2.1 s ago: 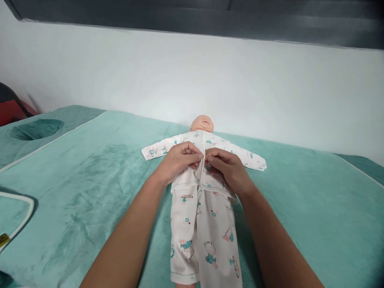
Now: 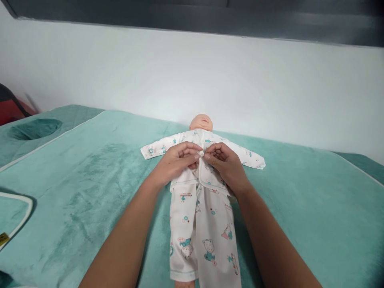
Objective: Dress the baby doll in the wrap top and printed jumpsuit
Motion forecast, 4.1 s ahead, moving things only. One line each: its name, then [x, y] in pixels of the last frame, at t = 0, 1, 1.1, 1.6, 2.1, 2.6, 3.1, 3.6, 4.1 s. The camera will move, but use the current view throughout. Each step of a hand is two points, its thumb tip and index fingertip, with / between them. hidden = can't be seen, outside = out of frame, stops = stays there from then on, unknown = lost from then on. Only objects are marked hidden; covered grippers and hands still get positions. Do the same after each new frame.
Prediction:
left hand: [201, 155]/[202, 151] [166, 197]/[170, 196] [165, 196]/[170, 195] [145, 154]/[147, 149] [138, 155]/[145, 138] [148, 151]/[148, 142] stops
right hand: [206, 154]/[208, 153] [238, 204]/[237, 203] [236, 207]/[234, 204] [250, 159]/[256, 156] [259, 159]/[261, 156] [263, 159]/[262, 158] [253, 165]/[247, 150] [255, 165]/[252, 154] [211, 140]/[207, 134]

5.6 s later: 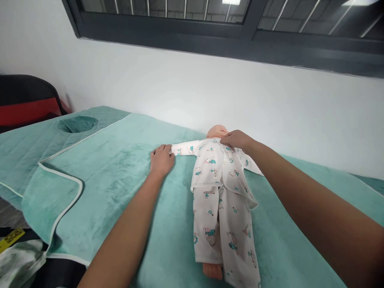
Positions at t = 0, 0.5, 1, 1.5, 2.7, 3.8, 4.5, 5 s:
baby doll in printed pajamas: [220, 187] [220, 188] [218, 188] [226, 194] [232, 198] [231, 197] [227, 188] [229, 190]
left hand: [171, 153]/[172, 147] [171, 153]/[172, 147] [175, 158]/[174, 150] [193, 232]/[205, 220] [199, 271]/[215, 260] [203, 281]/[220, 277] [197, 275]/[212, 269] [187, 241]/[187, 228]

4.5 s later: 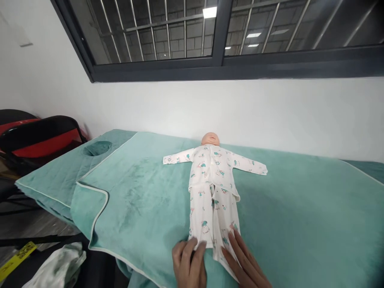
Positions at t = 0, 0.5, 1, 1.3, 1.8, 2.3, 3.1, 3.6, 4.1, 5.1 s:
baby doll in printed pajamas: [211, 184] [212, 185] [215, 184] [215, 186] [211, 185] [211, 186] [211, 189] [214, 198] stops
left hand: [193, 249]/[203, 243] [184, 224]/[183, 216] [194, 187]/[197, 185] [201, 186]/[202, 178] [206, 185]/[209, 183] [197, 178]/[192, 171] [202, 188]/[194, 170] [204, 197]/[197, 176] [192, 185]/[191, 176] [161, 179]/[165, 168]
right hand: [237, 269]/[223, 249] [247, 249]/[241, 228] [234, 197]/[230, 193] [227, 192]/[227, 187] [215, 185]/[212, 185] [232, 173]/[230, 176] [227, 180]/[230, 173] [231, 192]/[234, 181] [231, 192]/[229, 182] [257, 197]/[254, 192]

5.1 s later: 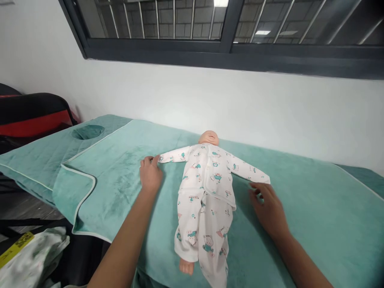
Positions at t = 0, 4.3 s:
crumpled cream printed garment: [36, 256] [315, 242]
left hand: [154, 168]/[159, 157] [293, 210]/[275, 197]

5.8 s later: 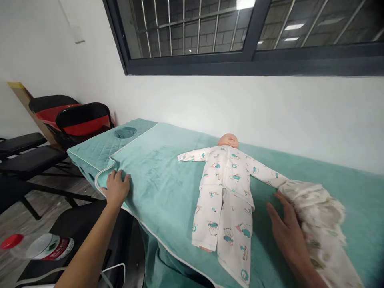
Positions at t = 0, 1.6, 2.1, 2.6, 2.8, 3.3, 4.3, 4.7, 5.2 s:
teal blanket with white trim: [189, 196] [182, 182] stops
right hand: [269, 203]/[275, 193] [264, 208]/[265, 201] [265, 208]/[265, 201] [247, 164]/[246, 162] [232, 149]/[233, 148] [228, 148]/[230, 151] [233, 150]/[231, 152] stops

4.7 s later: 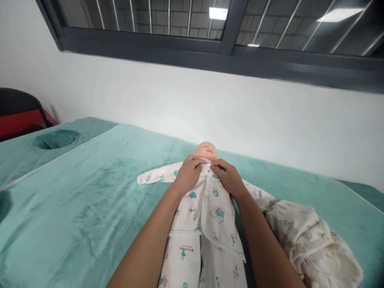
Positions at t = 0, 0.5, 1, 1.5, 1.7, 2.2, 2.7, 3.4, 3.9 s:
left hand: [199, 165]/[209, 164] [200, 165]/[208, 164] [200, 165]/[207, 164] [205, 173]/[212, 173] [207, 179]/[212, 178] [207, 179]/[210, 179] [207, 178]/[212, 180] [207, 195]/[213, 188] [207, 195]/[207, 193]
right hand: [212, 166]/[210, 169] [211, 166]/[209, 168] [210, 165]/[209, 166] [225, 173]/[224, 176] [222, 176]/[224, 177] [213, 185]/[214, 188] [212, 181]/[213, 184] [219, 177]/[222, 183] [211, 202]/[220, 211]

